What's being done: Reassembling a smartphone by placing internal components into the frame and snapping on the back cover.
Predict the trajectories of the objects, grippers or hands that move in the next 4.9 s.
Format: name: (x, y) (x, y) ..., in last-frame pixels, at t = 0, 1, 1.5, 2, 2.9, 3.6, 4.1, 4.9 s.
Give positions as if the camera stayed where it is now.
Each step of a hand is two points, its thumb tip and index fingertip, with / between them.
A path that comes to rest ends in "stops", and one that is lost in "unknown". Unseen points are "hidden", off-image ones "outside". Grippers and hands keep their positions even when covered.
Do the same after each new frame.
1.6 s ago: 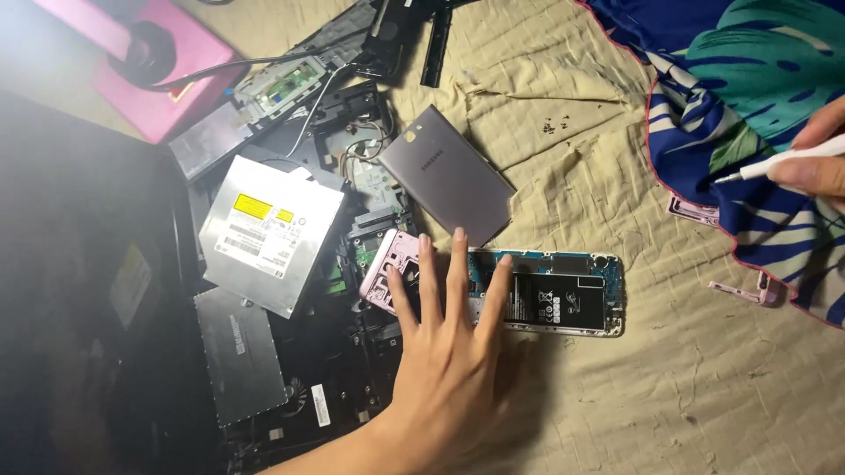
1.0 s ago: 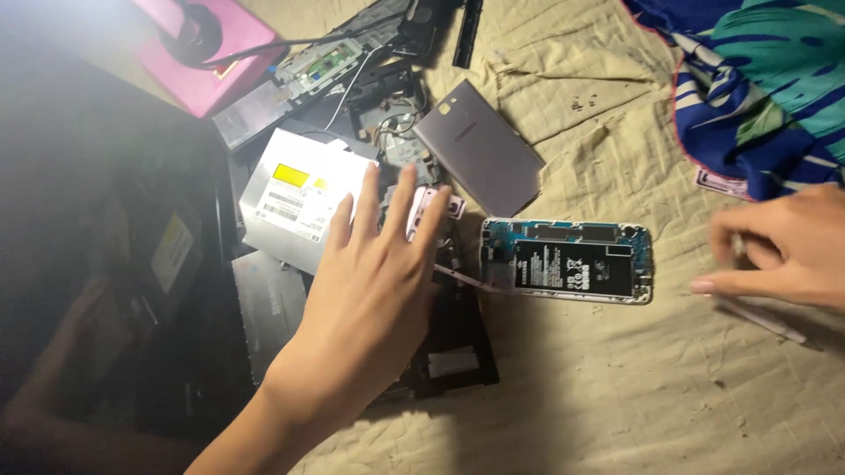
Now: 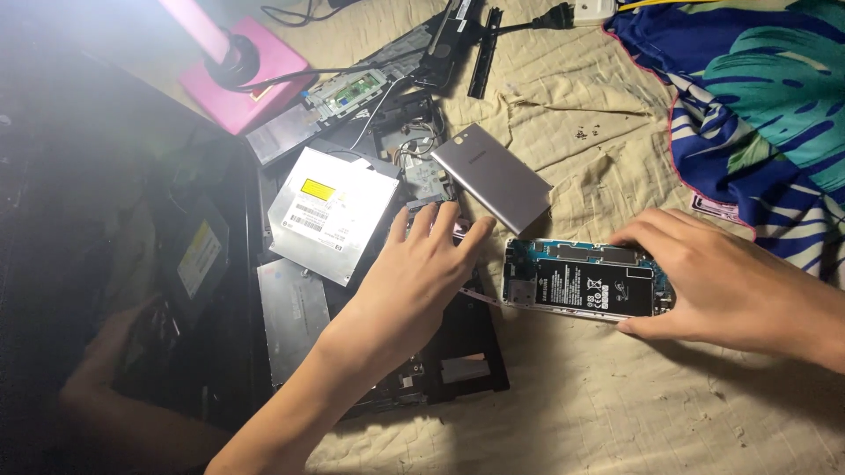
left hand: (435, 275)/(490, 209) (451, 265)/(491, 211) (454, 273)/(491, 218) (456, 275)/(496, 216) (443, 277)/(489, 226) stops

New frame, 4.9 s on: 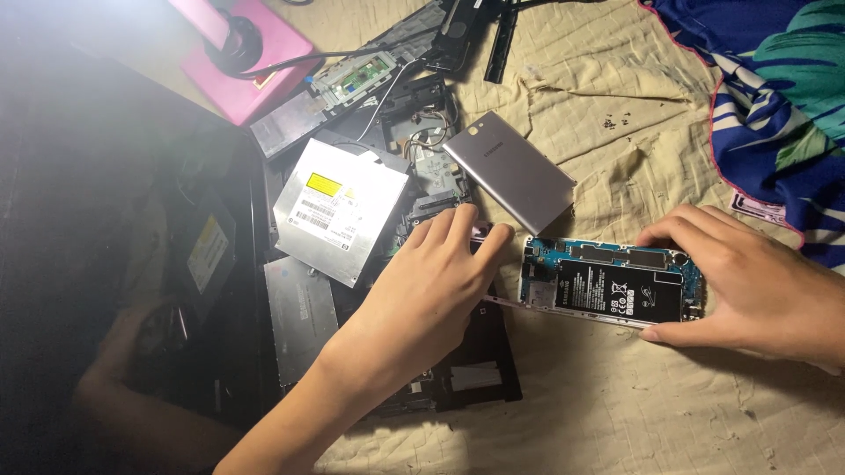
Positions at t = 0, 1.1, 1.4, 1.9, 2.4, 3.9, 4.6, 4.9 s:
smartphone body with black battery: (613, 281) (634, 288) (639, 286) (638, 282) (635, 285) (636, 283) (664, 279) (663, 283)
pink upper frame piece with camera cutout: (478, 239) (502, 246) (535, 264) (551, 262) (552, 260) (556, 272) (587, 260) (584, 264)
left hand: (453, 279)/(501, 228) (475, 291)/(521, 229) (529, 301)/(538, 248) (551, 313)/(552, 269) (570, 304)/(558, 266) (585, 317)/(580, 283) (586, 308)/(593, 292) (591, 317)/(608, 282)
right hand: (647, 337)/(640, 250) (672, 332)/(647, 241) (675, 328)/(645, 245) (674, 328)/(637, 238) (646, 329)/(628, 248) (634, 331)/(626, 242) (662, 324)/(652, 199) (667, 321)/(651, 201)

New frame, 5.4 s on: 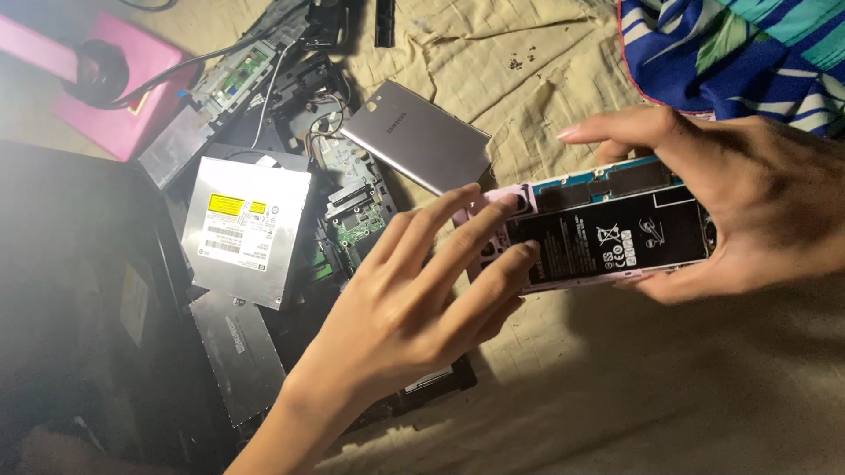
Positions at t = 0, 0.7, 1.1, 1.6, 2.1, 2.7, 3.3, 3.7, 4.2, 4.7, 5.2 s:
smartphone body with black battery: (601, 227) (603, 237) (602, 247) (599, 274) (583, 262) (573, 264) (581, 251) (579, 233) (567, 239) (557, 272) (556, 249)
pink upper frame piece with camera cutout: (496, 236) (505, 262) (498, 283) (499, 304) (504, 293) (509, 280) (513, 265) (520, 244) (517, 249) (483, 291) (484, 269)
left hand: (518, 290)/(525, 242) (512, 292)/(520, 218) (507, 322)/(515, 227) (509, 302)/(533, 253) (503, 272)/(498, 243) (505, 275)/(491, 255) (474, 260)/(484, 249) (482, 271)/(489, 223) (474, 262)/(488, 249) (456, 237)/(499, 214) (453, 224)/(497, 206)
right hand: (637, 279)/(584, 131) (625, 281)/(580, 137) (644, 293)/(572, 142) (642, 313)/(552, 186) (646, 287)/(542, 233) (667, 231)/(549, 227) (722, 238)/(553, 225) (672, 208)/(567, 203) (633, 223)/(554, 205) (599, 296)/(542, 223) (578, 245)/(532, 204)

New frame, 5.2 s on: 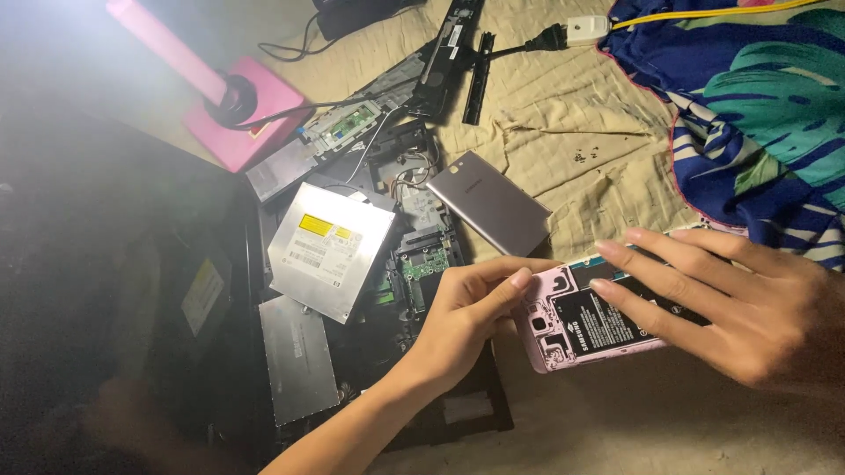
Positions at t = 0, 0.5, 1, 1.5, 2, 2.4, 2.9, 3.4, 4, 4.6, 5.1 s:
smartphone body with black battery: (615, 314) (618, 309) (613, 281) (587, 287) (583, 294) (582, 298) (575, 292) (565, 291) (548, 265) stops
pink upper frame piece with camera cutout: (549, 319) (548, 320) (533, 270) (535, 276) (536, 280) (536, 282) (523, 276) (511, 272) (485, 251) stops
pink lower frame piece with long arm: (723, 228) (723, 228) (723, 228) (723, 228) (723, 228) (723, 228) (776, 276) (761, 271) (664, 233) (620, 255) (600, 238)
left hand: (529, 278)/(562, 270) (535, 285)/(562, 273) (549, 298)/(562, 265) (544, 290)/(544, 298) (543, 289)/(523, 315) (553, 305)/(523, 315) (541, 298)/(548, 272) (529, 287)/(524, 279) (502, 264)/(503, 254) (505, 265)/(511, 242) (503, 263)/(510, 244)
right hand: (637, 314)/(602, 274) (680, 335)/(629, 224) (655, 319)/(639, 218) (680, 296)/(657, 197) (762, 209)/(778, 220) (768, 351)/(790, 290) (737, 313)/(755, 268) (756, 307)/(784, 282) (666, 319)/(658, 290) (632, 332)/(602, 265) (608, 317)/(601, 231)

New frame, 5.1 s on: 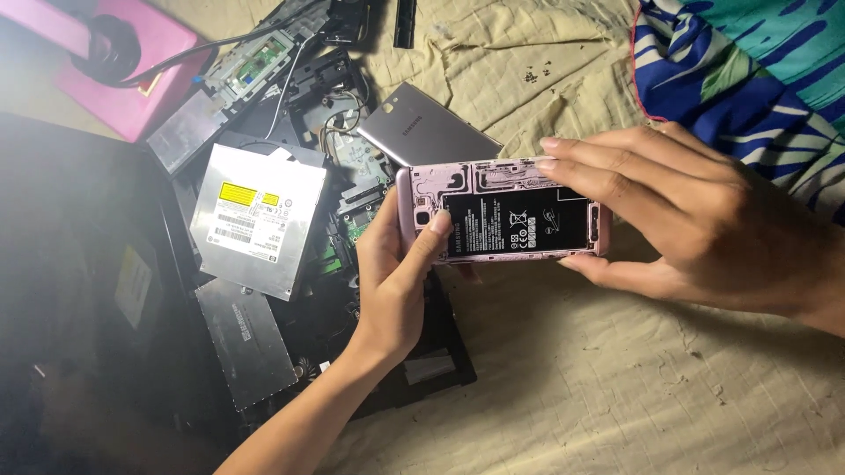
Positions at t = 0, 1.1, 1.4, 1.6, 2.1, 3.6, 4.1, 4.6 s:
smartphone body with black battery: (502, 211) (499, 243) (492, 240) (502, 248) (502, 246) (507, 235) (511, 250) (505, 225)
pink upper frame piece with camera cutout: (428, 201) (421, 235) (407, 239) (414, 243) (418, 240) (424, 233) (429, 239) (423, 227)
pink lower frame piece with long arm: (541, 177) (525, 205) (527, 206) (539, 219) (539, 213) (534, 203) (548, 226) (543, 191)
left hand: (444, 214)/(452, 190) (474, 223)/(447, 222) (462, 223)/(450, 218) (467, 233)/(459, 232) (468, 228)/(459, 235) (460, 226)/(451, 234) (473, 238)/(453, 255) (450, 209)/(449, 194)
right hand: (565, 257)/(550, 163) (559, 274)/(526, 187) (599, 266)/(580, 143) (617, 252)/(581, 224) (593, 242)/(577, 241) (590, 232)/(607, 280) (610, 201)/(585, 237) (606, 207)/(580, 205)

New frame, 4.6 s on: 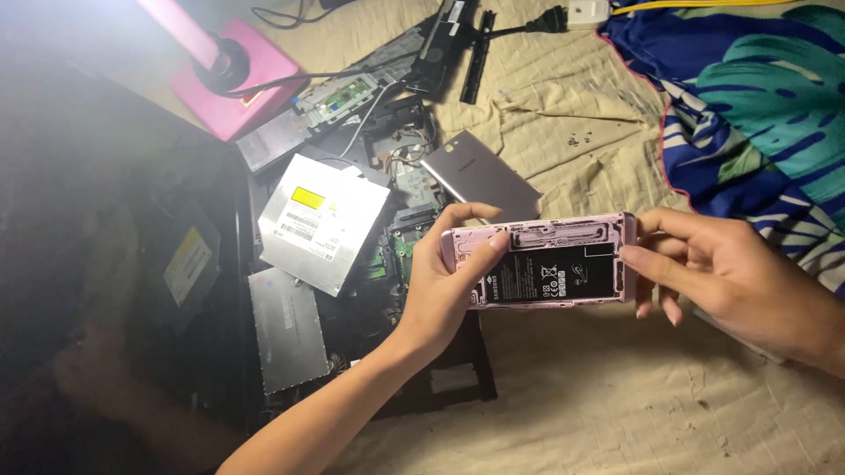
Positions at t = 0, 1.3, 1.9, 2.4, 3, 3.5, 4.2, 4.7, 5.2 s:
smartphone body with black battery: (540, 261) (449, 267) (455, 280) (445, 285) (435, 271) (436, 265) (452, 263) (460, 264) (463, 257)
pink upper frame piece with camera cutout: (467, 252) (394, 238) (407, 251) (408, 258) (387, 241) (381, 240) (389, 216) (393, 226) (389, 232)
pink lower frame piece with long arm: (581, 234) (495, 259) (493, 271) hidden hidden hidden hidden hidden hidden
metallic mauve phone back cover: (479, 179) (475, 188) (479, 207) (456, 232) (453, 252) (439, 249) (455, 258) (468, 260) (467, 250)
left hand: (501, 237)/(499, 226) (448, 238)/(462, 228) (450, 265)/(464, 240) (431, 257)/(503, 225) (427, 223)/(468, 250) (430, 220)/(446, 243) (433, 224)/(437, 184) (439, 225)/(452, 193) (421, 221)/(438, 194)
right hand: (630, 260)/(605, 256) (499, 202)/(533, 188) (507, 259)/(487, 183) (486, 294)/(464, 211) (463, 316)/(444, 243) (462, 311)/(447, 244) (495, 329)/(469, 242) (521, 337)/(504, 234) (515, 317)/(475, 221)

